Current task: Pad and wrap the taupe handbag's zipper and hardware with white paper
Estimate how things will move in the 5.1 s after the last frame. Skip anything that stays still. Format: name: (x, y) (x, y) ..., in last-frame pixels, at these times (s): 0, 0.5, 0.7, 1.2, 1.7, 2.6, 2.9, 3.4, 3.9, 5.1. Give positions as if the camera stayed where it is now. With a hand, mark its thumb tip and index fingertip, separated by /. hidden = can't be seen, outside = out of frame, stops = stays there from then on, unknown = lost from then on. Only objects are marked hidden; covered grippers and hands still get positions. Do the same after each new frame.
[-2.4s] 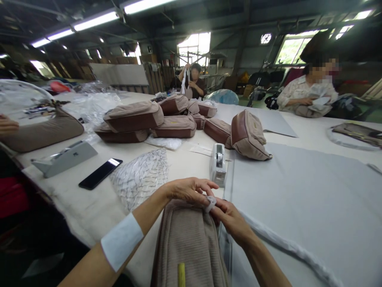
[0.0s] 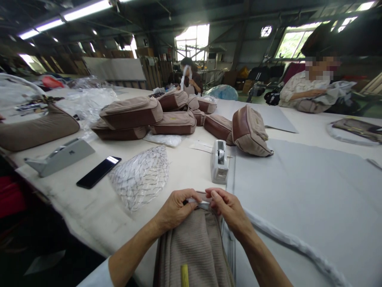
taupe corduroy handbag with wrapped strap: (192, 251) (192, 251) (192, 251) (193, 251) (192, 252) (195, 246) (199, 233) (198, 232) (195, 240) (192, 256)
small white wrapping paper: (200, 203) (195, 198) (197, 199) (196, 199) (199, 204) (196, 208) (195, 208) (194, 208) (199, 207) (192, 212)
piece of clear tape: hidden hidden hidden hidden hidden hidden hidden (224, 169) (216, 188) (200, 215)
left hand: (197, 204)/(201, 205) (200, 203)/(202, 197) (199, 201)/(202, 202) (198, 205)/(201, 202) (195, 205)/(199, 208) (197, 207)/(197, 212) (196, 206)/(195, 213) (195, 207)/(194, 212) (192, 208)/(193, 213) (195, 211)/(192, 217)
right hand: (211, 192)/(204, 193) (203, 202)/(202, 204) (204, 201)/(203, 203) (204, 202)/(204, 205) (211, 197)/(205, 192) (210, 200)/(208, 198) (228, 165)/(229, 168) (224, 167)/(229, 169) (216, 187)/(220, 194) (198, 222)/(208, 212)

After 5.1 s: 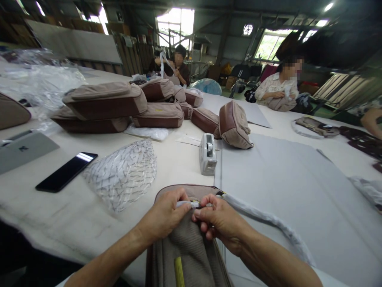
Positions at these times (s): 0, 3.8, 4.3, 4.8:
taupe corduroy handbag with wrapped strap: (187, 246) (122, 73) stops
taupe corduroy handbag with gold zippers: (235, 126) hidden (222, 244) (207, 254)
left hand: (191, 204)/(187, 210) (227, 194)/(215, 182) (216, 188)/(209, 171) (208, 201)/(209, 177)

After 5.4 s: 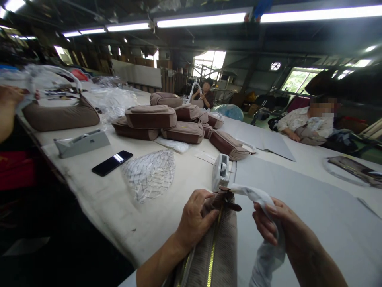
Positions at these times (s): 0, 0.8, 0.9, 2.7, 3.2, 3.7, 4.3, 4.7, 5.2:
taupe corduroy handbag with gold zippers: (214, 247) (208, 258) (206, 262) hidden (216, 217) (215, 241) (209, 241) (209, 241) (212, 237)
small white wrapping paper: hidden hidden hidden hidden (203, 219) (212, 227) (197, 217) (203, 207) (211, 199)
left hand: (218, 212)/(216, 196) (214, 194)/(218, 194) (215, 193)/(216, 195) (164, 162)/(163, 161) (201, 220)/(201, 221) (208, 220)/(207, 222) (196, 216)/(198, 217) (206, 206)/(206, 207) (213, 197)/(214, 199)
right hand: (265, 206)/(257, 212) (252, 208)/(252, 215) (247, 213)/(244, 218) unknown

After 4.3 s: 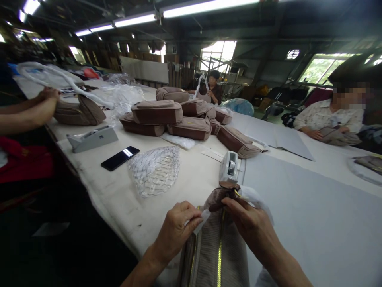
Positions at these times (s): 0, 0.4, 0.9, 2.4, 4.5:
taupe corduroy handbag with gold zippers: (215, 247) (215, 247) (218, 243) (214, 242) (229, 223)
small white wrapping paper: (202, 219) (209, 209) (218, 200) (208, 205) (210, 211)
left hand: (201, 218)/(203, 219) (212, 208)/(212, 208) (220, 199)/(221, 201) (206, 210)/(213, 212) (209, 209)/(211, 210)
right hand: (234, 206)/(224, 201) (230, 208)/(218, 204) (227, 203)/(217, 193) (215, 202)/(206, 198) (230, 185)/(237, 192)

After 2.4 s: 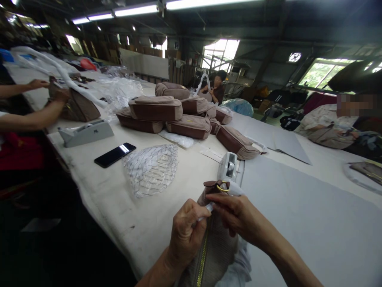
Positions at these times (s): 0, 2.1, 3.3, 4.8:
taupe corduroy handbag with gold zippers: (212, 251) (228, 229) (216, 243) (216, 253)
small white wrapping paper: (207, 210) (208, 216) (213, 216) (213, 219)
left hand: (204, 216)/(212, 218) (208, 214)/(209, 215) (213, 215)/(217, 216) (216, 219)/(212, 216)
right hand: (214, 207)/(204, 202) (229, 187)/(235, 195) (217, 207)/(228, 219) (220, 222)/(216, 215)

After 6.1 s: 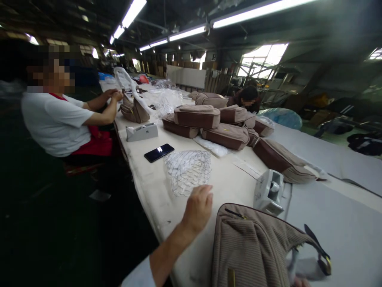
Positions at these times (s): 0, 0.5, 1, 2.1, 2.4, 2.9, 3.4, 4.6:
taupe corduroy handbag with gold zippers: hidden hidden (243, 259) (238, 267) (232, 260) (231, 258) (232, 261) (229, 265)
small white wrapping paper: hidden hidden (231, 199) (223, 226) (219, 217) (216, 211) (218, 216) (231, 212)
left hand: (209, 195)/(213, 189) (194, 165)/(191, 164) (226, 196)/(228, 202) (226, 221)/(221, 220) (217, 214)/(216, 215) (216, 210)/(217, 211) (214, 215)/(217, 215) (238, 221)/(237, 212)

